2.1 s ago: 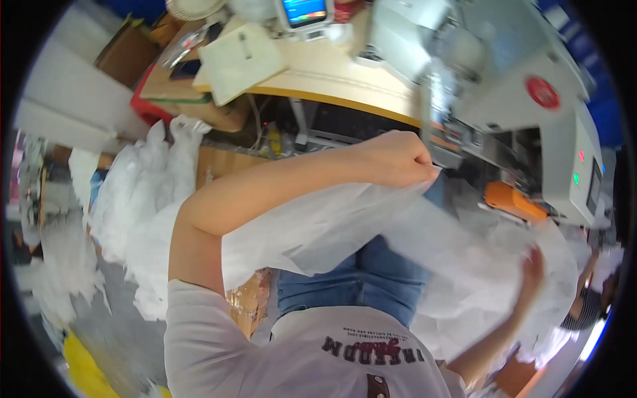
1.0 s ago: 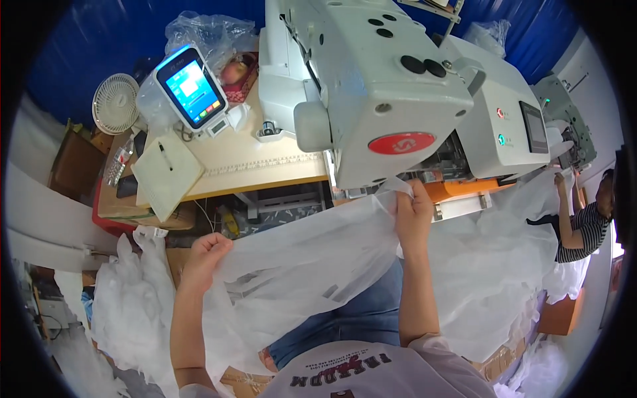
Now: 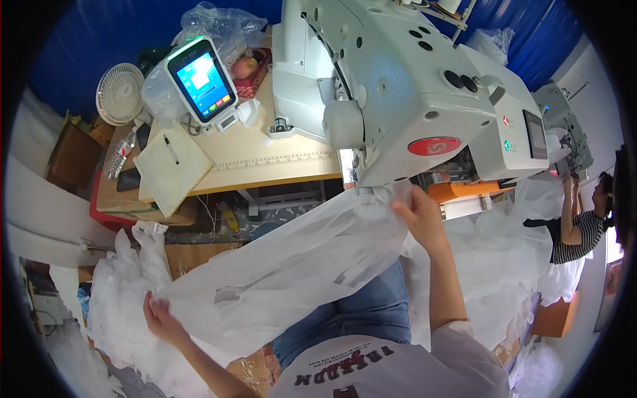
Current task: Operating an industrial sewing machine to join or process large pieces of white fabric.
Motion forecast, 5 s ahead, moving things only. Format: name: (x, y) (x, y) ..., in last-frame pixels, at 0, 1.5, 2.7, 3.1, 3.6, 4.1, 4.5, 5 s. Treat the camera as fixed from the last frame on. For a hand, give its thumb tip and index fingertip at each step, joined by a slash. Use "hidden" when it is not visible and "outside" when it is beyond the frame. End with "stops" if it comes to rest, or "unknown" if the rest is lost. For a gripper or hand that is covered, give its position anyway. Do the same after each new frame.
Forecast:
sheer white fabric piece: (284, 274) (348, 245) (345, 271) (346, 264) (336, 259) (309, 273) (309, 272) (347, 259)
left hand: (161, 296)/(158, 290) (201, 248)/(200, 248) (199, 244)/(200, 240) (214, 252)/(208, 263) (218, 239)/(216, 239) (195, 294)/(195, 292) (196, 254)/(195, 254) (205, 246)/(204, 242)
right hand: (399, 204)/(409, 204) (439, 186)/(455, 179) (429, 220)/(436, 225) (443, 196)/(444, 201) (452, 177)/(454, 178) (415, 197)/(422, 186) (377, 211)/(387, 192) (443, 190)/(446, 195)

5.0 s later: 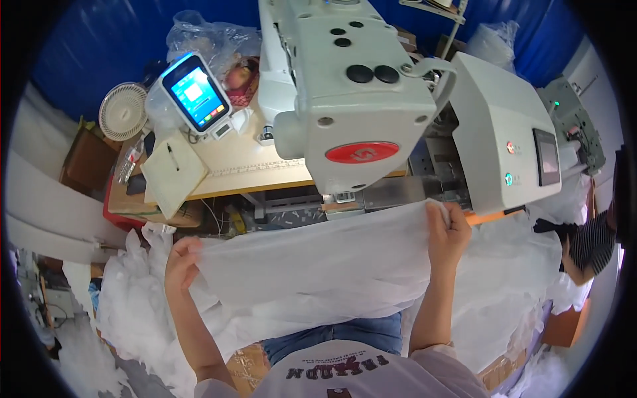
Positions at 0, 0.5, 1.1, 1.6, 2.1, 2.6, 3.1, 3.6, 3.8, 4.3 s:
sheer white fabric piece: (318, 274) (297, 266) (261, 293) (354, 283) (451, 300) (485, 301) stops
sheer white fabric piece: hidden hidden (188, 357) (188, 325) (271, 315) (306, 303) (315, 321) (317, 303) (316, 287) (310, 275)
left hand: (198, 252)/(196, 248) (235, 223)/(236, 228) (212, 311)/(210, 310) (263, 325)/(258, 315) (288, 280)/(277, 263) (272, 268)/(271, 265) (252, 293)/(250, 292) (212, 265)/(213, 264) (216, 242)/(215, 243) (204, 277)/(199, 278)
right hand: (433, 201)/(438, 206) (446, 178)/(451, 177) (472, 213)/(472, 206) (503, 249)/(512, 231) (443, 290)/(442, 277) (395, 271)/(405, 247) (399, 251)/(401, 240) (385, 227)/(388, 225) (373, 203)/(382, 204) (384, 200)/(391, 209)

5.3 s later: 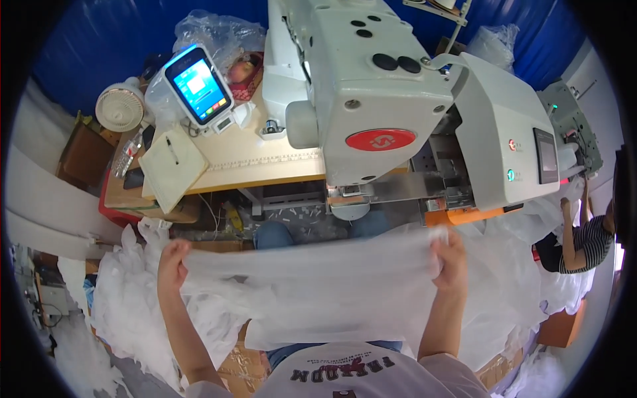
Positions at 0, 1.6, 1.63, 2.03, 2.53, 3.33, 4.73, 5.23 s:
sheer white fabric piece: (318, 289) (314, 256) (316, 258) (314, 289) (323, 275) (345, 258) (336, 258) (310, 247)
left hand: (190, 249)/(191, 253) (161, 264)/(163, 264) (162, 258)/(163, 258) (179, 251)/(179, 252) (203, 248)/(197, 256) (185, 278)/(185, 281) (224, 230)/(218, 240) (198, 272)/(196, 269)
right hand: (422, 227)/(423, 221) (352, 205)/(367, 193) (354, 205)/(369, 193) (424, 236)/(421, 235) (431, 196)/(438, 201) (393, 196)/(400, 183) (447, 188)/(452, 193) (486, 175)/(489, 166)

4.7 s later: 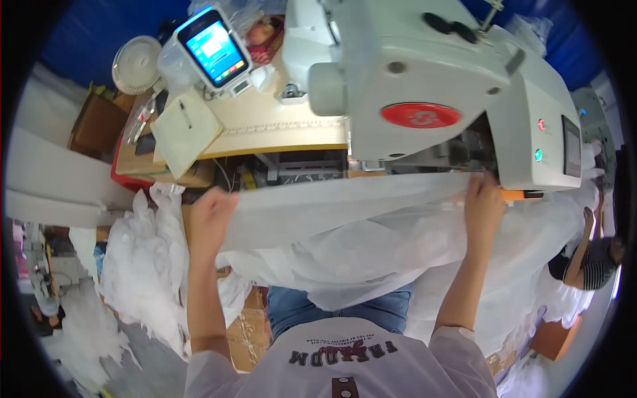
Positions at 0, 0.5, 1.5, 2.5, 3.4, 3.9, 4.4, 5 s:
sheer white fabric piece: (348, 234) (318, 220) (435, 241) (495, 282) stops
sheer white fabric piece: hidden (187, 324) (214, 300) (327, 276) (325, 240) (310, 233) (301, 236) (343, 253)
left hand: (232, 199)/(225, 210) (205, 240)/(204, 236) (229, 274)/(233, 263) (278, 287)/(276, 283) (224, 214)/(219, 219) (200, 220)/(201, 219) (156, 234)/(155, 229) (186, 219)/(189, 217)
right hand: (471, 174)/(475, 180) (508, 165)/(513, 156) (545, 258)/(553, 253) (353, 258)/(338, 264) (418, 177)/(415, 184) (409, 175)/(404, 176) (394, 175)/(406, 165) (427, 220)/(426, 218)

